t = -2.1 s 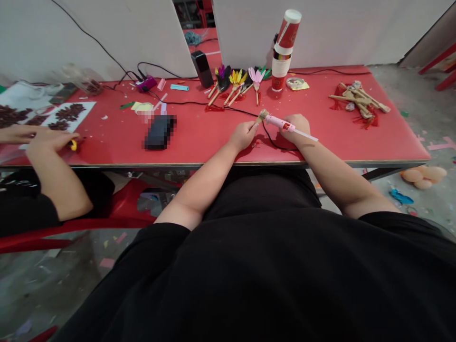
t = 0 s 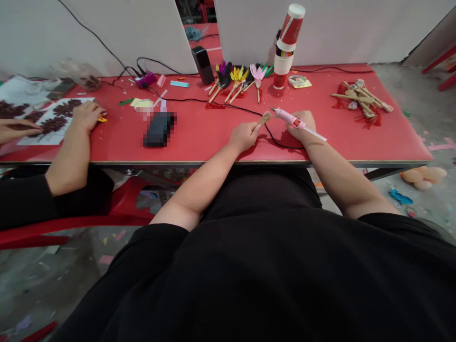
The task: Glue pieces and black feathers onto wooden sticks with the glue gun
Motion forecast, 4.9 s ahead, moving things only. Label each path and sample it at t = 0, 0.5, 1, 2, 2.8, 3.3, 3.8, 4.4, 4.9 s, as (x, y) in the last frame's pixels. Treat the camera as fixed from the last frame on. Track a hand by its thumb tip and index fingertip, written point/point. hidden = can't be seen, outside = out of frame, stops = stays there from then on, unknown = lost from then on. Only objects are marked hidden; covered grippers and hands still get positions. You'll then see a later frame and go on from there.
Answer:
pink hot glue gun: (291, 119) (283, 126) (280, 124) (279, 120) (285, 126) (288, 122) (284, 125) (279, 129) (278, 128)

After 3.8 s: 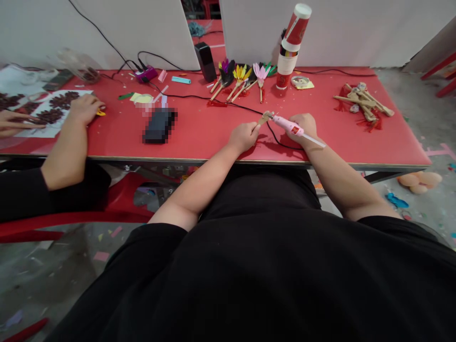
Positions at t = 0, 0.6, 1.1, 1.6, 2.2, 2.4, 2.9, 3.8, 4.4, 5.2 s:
pink hot glue gun: (285, 125) (281, 129) (279, 127) (281, 124) (282, 119) (286, 119) (283, 122) (277, 129) (277, 128) (287, 118)

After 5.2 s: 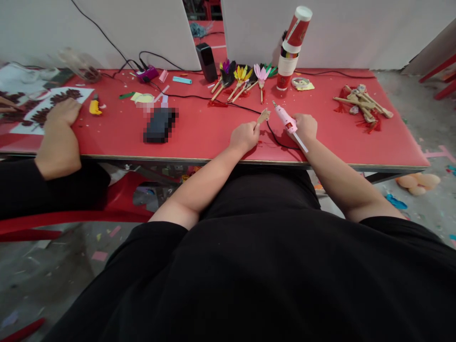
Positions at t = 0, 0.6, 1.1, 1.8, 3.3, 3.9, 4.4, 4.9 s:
pink hot glue gun: (286, 119) (288, 121) (288, 121) (288, 123) (283, 131) (283, 133) (287, 130) (288, 128)
left hand: (257, 124)/(256, 133) (256, 123)/(256, 134) (255, 123)/(256, 133) (260, 125)/(260, 133) (259, 119)/(251, 132) (263, 124)/(247, 134) (264, 126)/(247, 135) (261, 126)/(251, 137)

